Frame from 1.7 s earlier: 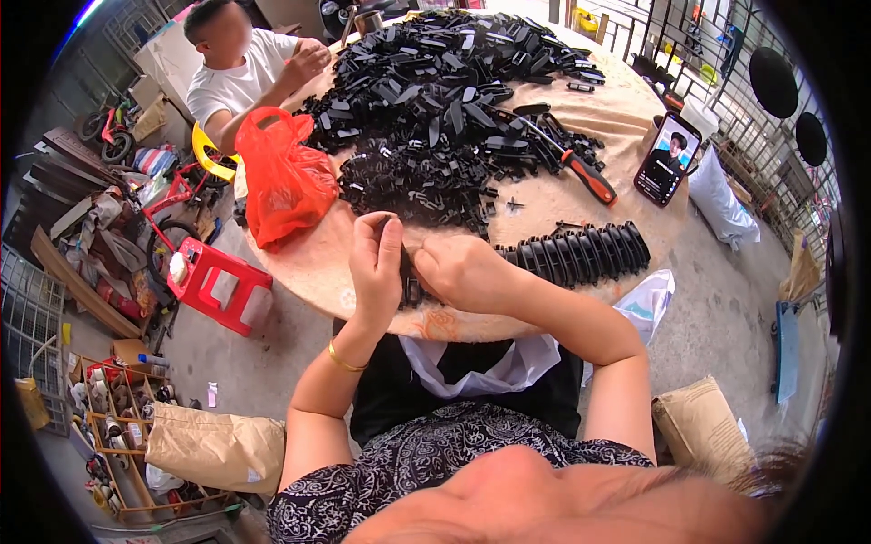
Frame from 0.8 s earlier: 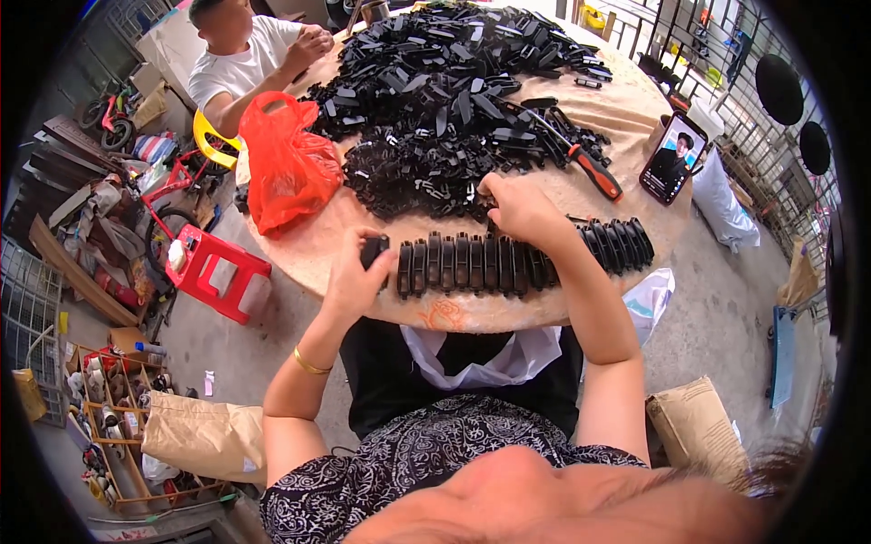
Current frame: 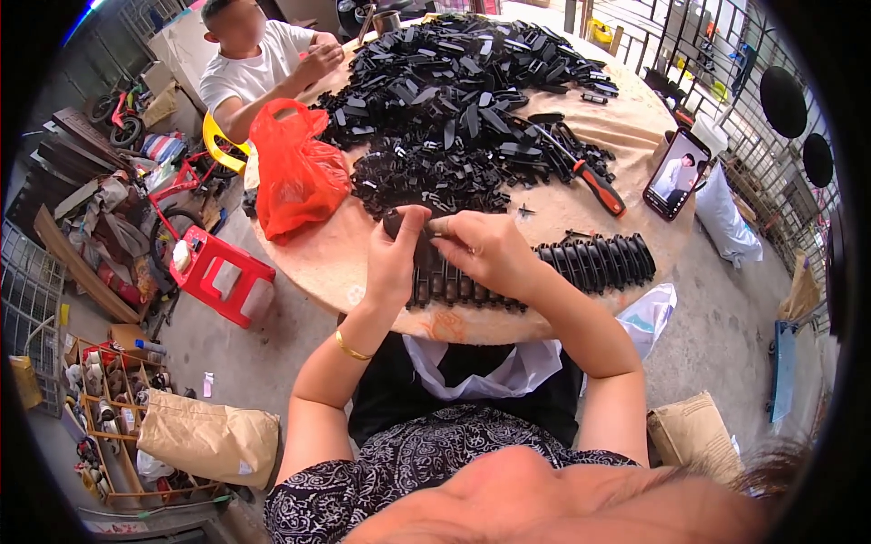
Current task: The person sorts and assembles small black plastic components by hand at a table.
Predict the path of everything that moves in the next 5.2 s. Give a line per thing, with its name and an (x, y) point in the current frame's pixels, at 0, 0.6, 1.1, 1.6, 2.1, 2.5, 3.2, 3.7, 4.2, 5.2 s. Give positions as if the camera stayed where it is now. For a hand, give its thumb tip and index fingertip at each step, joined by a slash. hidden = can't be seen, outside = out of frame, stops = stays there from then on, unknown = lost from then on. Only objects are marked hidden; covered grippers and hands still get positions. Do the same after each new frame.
bunch of black plastic clips: (410, 237) (401, 241) (392, 265) (399, 269) (376, 250) (411, 238) (398, 237) (450, 315) hidden hidden
left hand: (412, 209)/(423, 211) (414, 211)/(410, 219) (408, 266)/(395, 249) (408, 271)/(401, 243) (398, 255)/(391, 232) (411, 216)/(422, 209) (416, 215)/(411, 210) (473, 335)/(478, 309) (461, 348)/(456, 315) (403, 222)/(415, 216)
right hand: (441, 245)/(436, 223) (440, 273)/(441, 260) (513, 201)/(515, 192) (515, 210)/(515, 197) (452, 222)/(447, 207) (445, 237)/(441, 218) (437, 263)/(442, 253) (495, 199)/(496, 191) (494, 212)/(498, 207) (441, 249)/(436, 231)

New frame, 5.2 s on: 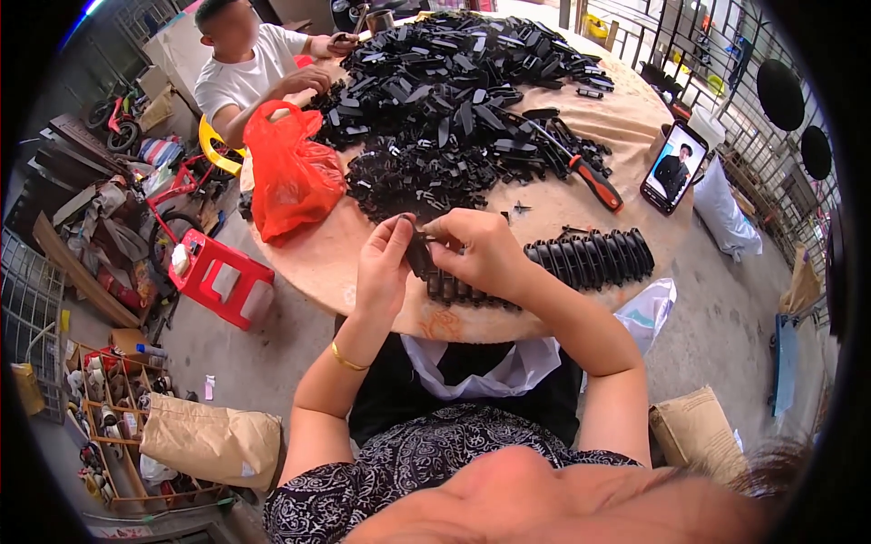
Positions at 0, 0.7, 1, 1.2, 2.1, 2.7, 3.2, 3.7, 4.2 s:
bunch of black plastic clips: (419, 254) (411, 264) (401, 253) (431, 240) (425, 241) (430, 264) (416, 238) (421, 239) (424, 247)
left hand: (397, 222)/(409, 215) (402, 223)/(403, 223) (385, 215)/(387, 212) (405, 222)/(414, 217) (446, 223)/(451, 213) (448, 274)/(434, 245) (407, 194)/(429, 194) (413, 192)/(434, 196) (416, 193)/(437, 199)
right hand: (435, 247)/(430, 230) (429, 277)/(440, 270) (430, 267)/(425, 250) (459, 227)/(452, 213) (463, 194)/(433, 199) (474, 230)/(481, 214) (447, 205)/(443, 203) (448, 214)/(447, 193) (444, 231)/(436, 213)

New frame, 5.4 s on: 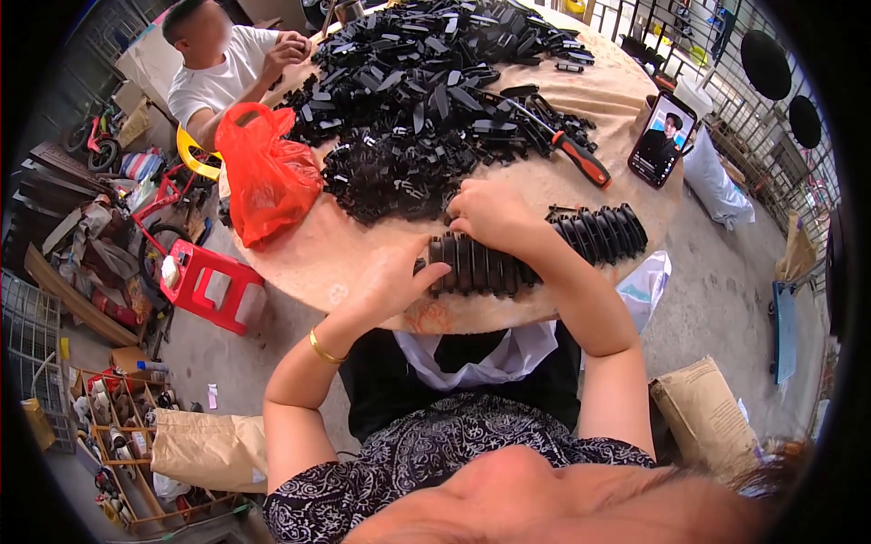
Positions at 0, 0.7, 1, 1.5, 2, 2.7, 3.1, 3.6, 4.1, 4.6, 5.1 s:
bunch of black plastic clips: (425, 264) (390, 253) (392, 246) (393, 248) (398, 247) (456, 329) hidden hidden hidden hidden hidden
bunch of black plastic clips: hidden hidden hidden hidden hidden (450, 265) (450, 265) (430, 257) (398, 230) (401, 234) (400, 245)
left hand: (445, 270)/(431, 240) (390, 217)/(402, 210) (390, 221)/(403, 204) (387, 209)/(403, 209) (388, 203)/(395, 205) (474, 341)/(482, 321) (491, 365)/(497, 351) (444, 266)/(427, 243) (374, 206)/(398, 194) (381, 202)/(393, 195) (389, 213)/(395, 212)
right hand: (460, 226)/(460, 212) (423, 234)/(417, 221) (428, 232)/(418, 216) (425, 240)/(418, 224) (425, 244)/(429, 237) (463, 188)/(468, 176) (461, 212)/(463, 201) (434, 203)/(430, 188) (418, 227)/(417, 213) (417, 238)/(411, 221) (422, 260)/(429, 250)

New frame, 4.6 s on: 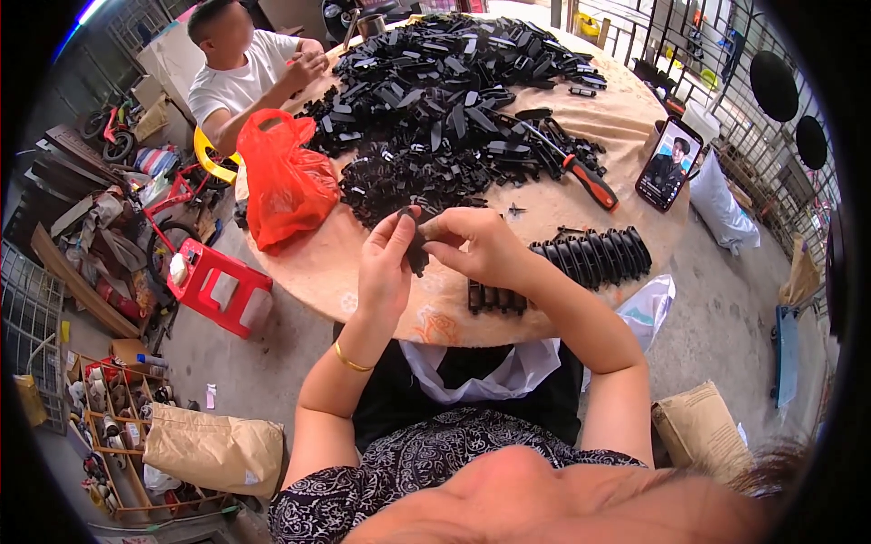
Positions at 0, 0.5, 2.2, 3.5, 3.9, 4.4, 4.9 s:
bunch of black plastic clips: (416, 246) (414, 257) (418, 244) (482, 272) (408, 250) (407, 246) (405, 238)
left hand: (399, 214)/(411, 208) (406, 225)/(411, 225) (413, 218)/(420, 223) (491, 287)/(482, 259) (414, 223)/(420, 215) (403, 215)/(412, 209) (410, 209)/(396, 197)
right hand: (432, 251)/(427, 234) (435, 272)/(442, 263) (445, 241)/(430, 218) (459, 219)/(473, 212) (453, 214)/(457, 203) (444, 239)/(435, 227) (442, 258)/(444, 251)

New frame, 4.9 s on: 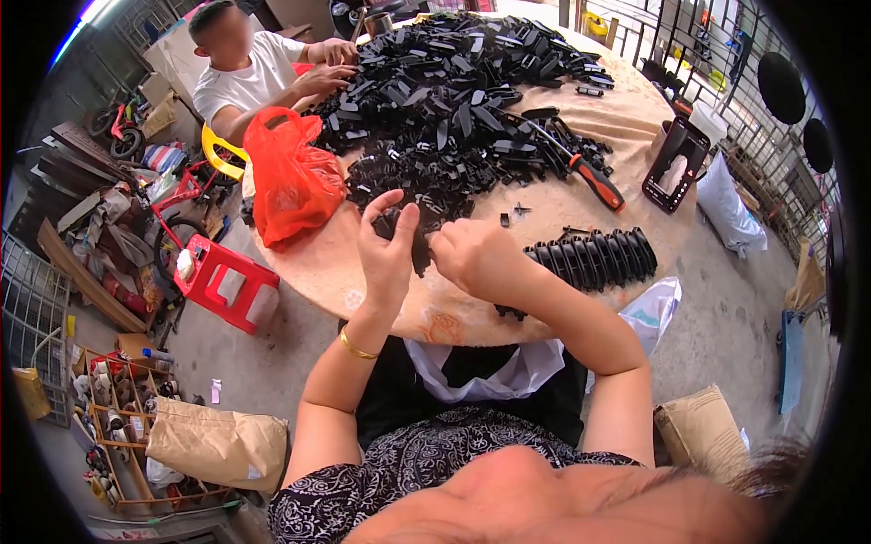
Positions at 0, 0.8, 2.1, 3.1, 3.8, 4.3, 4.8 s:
bunch of black plastic clips: (408, 237) (474, 340) hidden hidden hidden hidden hidden
bunch of black plastic clips: (502, 289) (502, 289) (501, 271) (424, 228) (443, 247) (515, 296) (420, 232)
left hand: (413, 207)/(400, 195) (489, 357)/(496, 329) (494, 282)/(492, 260) (422, 216)/(428, 213) (429, 225)/(437, 224) (524, 308)/(511, 279) (429, 224)/(434, 223)
right hand: (445, 256)/(448, 249) (476, 218)/(465, 211) (470, 183)/(468, 166) (444, 240)/(445, 225) (489, 189)/(490, 181) (463, 222)/(457, 209) (455, 211)/(447, 192)

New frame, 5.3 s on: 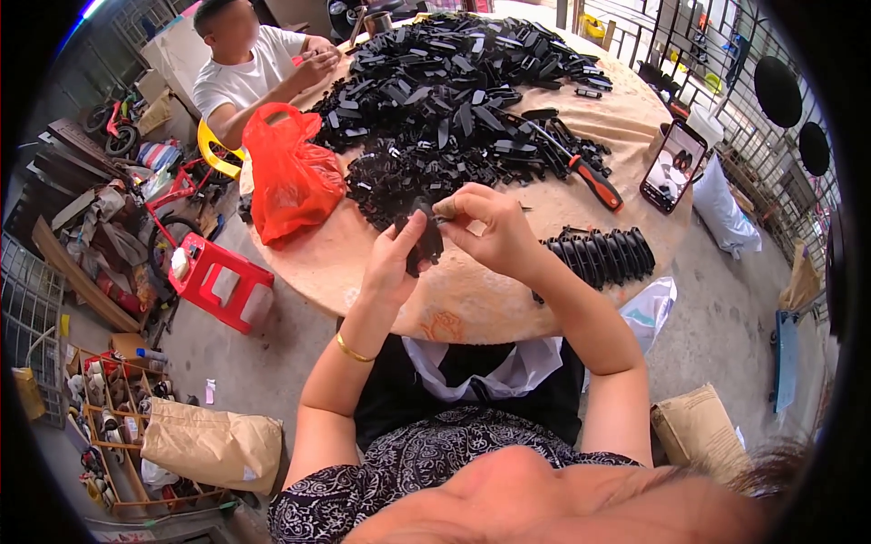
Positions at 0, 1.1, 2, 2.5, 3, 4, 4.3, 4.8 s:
bunch of black plastic clips: (422, 238) (420, 237) (419, 230) (537, 267) (470, 270) (427, 228) stops
left hand: (414, 210)/(426, 219) (422, 209)/(424, 211) (405, 196)/(426, 198) (537, 307)/(541, 268) (478, 295)/(477, 270) (442, 224)/(446, 216) (424, 215)/(434, 204) (423, 214)/(436, 207)
right hand: (448, 229)/(442, 211) (445, 241)/(445, 230) (457, 207)/(459, 187) (509, 171)/(503, 152) (483, 197)/(491, 189) (465, 201)/(458, 185) (451, 216)/(444, 200) (453, 223)/(448, 200)

